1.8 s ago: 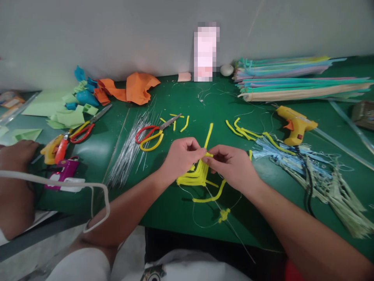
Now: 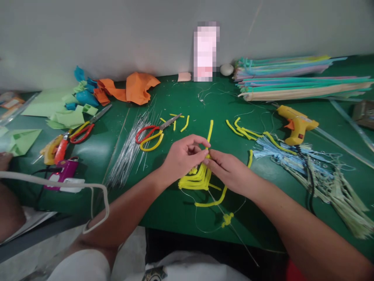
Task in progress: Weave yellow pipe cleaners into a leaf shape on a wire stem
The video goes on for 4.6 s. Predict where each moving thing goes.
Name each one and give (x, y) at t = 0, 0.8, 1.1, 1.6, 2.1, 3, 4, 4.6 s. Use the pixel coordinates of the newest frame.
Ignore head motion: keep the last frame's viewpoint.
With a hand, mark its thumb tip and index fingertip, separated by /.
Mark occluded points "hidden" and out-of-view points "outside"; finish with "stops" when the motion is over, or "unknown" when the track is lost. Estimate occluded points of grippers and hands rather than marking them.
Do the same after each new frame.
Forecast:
yellow pipe cleaner leaf on wire stem: (201, 181) (207, 175) (205, 172) (204, 171) (208, 174) (214, 146) (208, 157) (209, 157)
left hand: (208, 153)/(209, 147) (210, 154)/(212, 151) (208, 151)/(206, 150) (209, 152)/(208, 148) (213, 159)/(210, 159) (206, 151)/(212, 136) (204, 153)/(203, 142) (198, 153)/(203, 144)
right hand: (201, 160)/(206, 168) (214, 155)/(221, 166) (212, 152)/(219, 165) (211, 152)/(216, 161) (217, 161)/(218, 166) (219, 167)/(207, 159) (219, 145)/(216, 141) (217, 150)/(212, 148)

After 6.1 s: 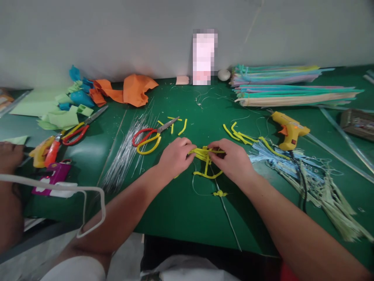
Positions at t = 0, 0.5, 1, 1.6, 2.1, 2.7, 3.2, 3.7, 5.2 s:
yellow pipe cleaner leaf on wire stem: (207, 162) (208, 162) (211, 161) (211, 161) (212, 161) (211, 162) (211, 160) (212, 159) (216, 160)
scissors with red and yellow handles: (154, 135) (154, 135) (157, 134) (169, 142) (179, 167) (181, 165) (179, 165) (154, 146) (150, 149)
short yellow pipe cleaner offcut: hidden hidden hidden hidden hidden hidden (220, 148) (237, 138) (214, 134)
left hand: (194, 153)/(198, 149) (196, 154)/(200, 148) (148, 147)/(146, 143) (160, 156)/(157, 145) (165, 181)/(163, 168) (173, 173)/(167, 170) (172, 175)/(166, 172) (152, 159)/(146, 152) (213, 149)/(220, 142)
right hand: (212, 152)/(208, 149) (205, 150)/(202, 148) (209, 148)/(207, 145) (210, 147)/(209, 145) (209, 148)/(210, 149) (209, 150)/(209, 152) (209, 148)/(210, 151) (231, 138)/(228, 136) (220, 143)/(219, 149)

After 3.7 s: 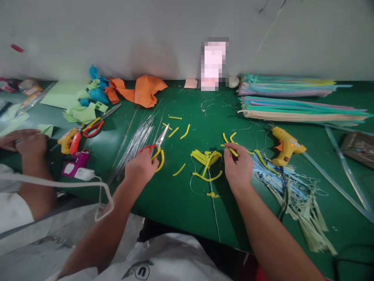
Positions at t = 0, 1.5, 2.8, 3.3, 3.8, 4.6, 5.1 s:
short yellow pipe cleaner offcut: (231, 150) (211, 143) stops
left hand: (155, 158)/(151, 151) (207, 158)/(214, 153) (208, 156)/(215, 153) (207, 153)/(213, 150) (203, 150)/(209, 148) (202, 141)/(205, 141) (206, 154)/(214, 147)
right hand: (226, 149)/(225, 146) (215, 153)/(215, 157) (213, 152)/(212, 157) (216, 150)/(216, 154) (215, 151)/(215, 152) (218, 149)/(218, 151) (222, 148)/(220, 149)

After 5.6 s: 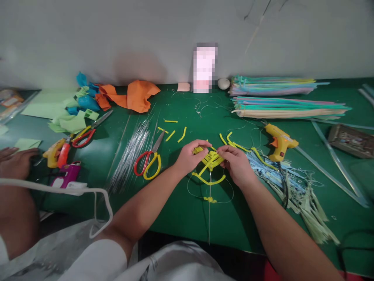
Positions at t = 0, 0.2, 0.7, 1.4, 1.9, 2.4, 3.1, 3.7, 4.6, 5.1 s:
yellow pipe cleaner leaf on wire stem: (209, 165) (210, 166) (209, 165) (209, 162) (209, 161) (209, 144) (210, 139) (211, 140) (202, 144) (203, 143)
scissors with red and yellow handles: (151, 155) (151, 155) (151, 155) (153, 154) (159, 180) (183, 195) (191, 168) stops
left hand: (207, 151)/(210, 147) (208, 154)/(212, 149) (204, 147)/(207, 144) (150, 168)/(146, 161) (163, 197)/(167, 185) (180, 215)/(177, 190) (188, 183)/(183, 166) stops
right hand: (217, 151)/(217, 152) (216, 152)/(216, 154) (216, 151)/(216, 154) (220, 148)/(218, 151) (219, 148)/(216, 151) (224, 146)/(224, 147) (219, 149)/(220, 150) (220, 150)/(221, 149) (214, 153)/(214, 155) (215, 153)/(215, 155)

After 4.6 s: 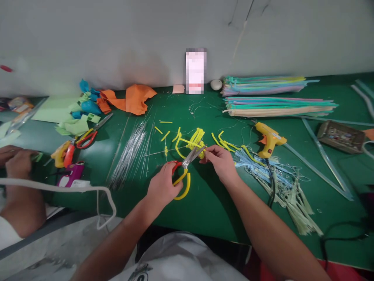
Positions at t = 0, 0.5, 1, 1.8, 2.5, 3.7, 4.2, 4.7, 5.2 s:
yellow pipe cleaner leaf on wire stem: (193, 143) (194, 143) (193, 144) (194, 144) (193, 144) (193, 146) (196, 145) (208, 152) (196, 163)
scissors with red and yellow handles: (185, 165) (185, 166) (185, 168) (186, 169) (187, 168) (186, 167) (167, 145) (157, 139) (158, 141)
left hand: (179, 181)/(178, 165) (179, 180)/(177, 165) (182, 180)/(180, 167) (183, 182)/(184, 172) (191, 181)/(180, 173) (183, 174)/(176, 177) (168, 156)/(161, 154) (159, 144)/(152, 146) (200, 146)/(201, 147)
right hand: (204, 152)/(204, 153) (205, 151)/(206, 153) (204, 151)/(204, 154) (204, 152)/(205, 153) (205, 154)/(205, 154) (204, 154)/(205, 154) (206, 152)/(208, 152) (221, 147)/(222, 148) (203, 151)/(202, 152)

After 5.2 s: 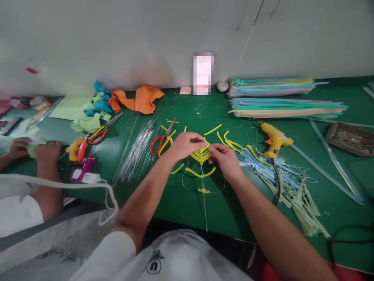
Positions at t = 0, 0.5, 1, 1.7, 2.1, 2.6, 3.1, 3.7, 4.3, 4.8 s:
left hand: (206, 143)/(206, 144) (201, 143)/(205, 139) (202, 143)/(208, 143) (202, 148)/(200, 148) (200, 146)/(199, 146) (201, 148)/(200, 147) (204, 152)/(204, 151) (200, 151)/(200, 150) stops
right hand: (208, 148)/(207, 149) (208, 147)/(209, 152) (208, 146)/(210, 151) (205, 148)/(207, 153) (205, 148)/(207, 153) (205, 149)/(207, 153) (203, 151)/(206, 155) (201, 151)/(206, 161) stops

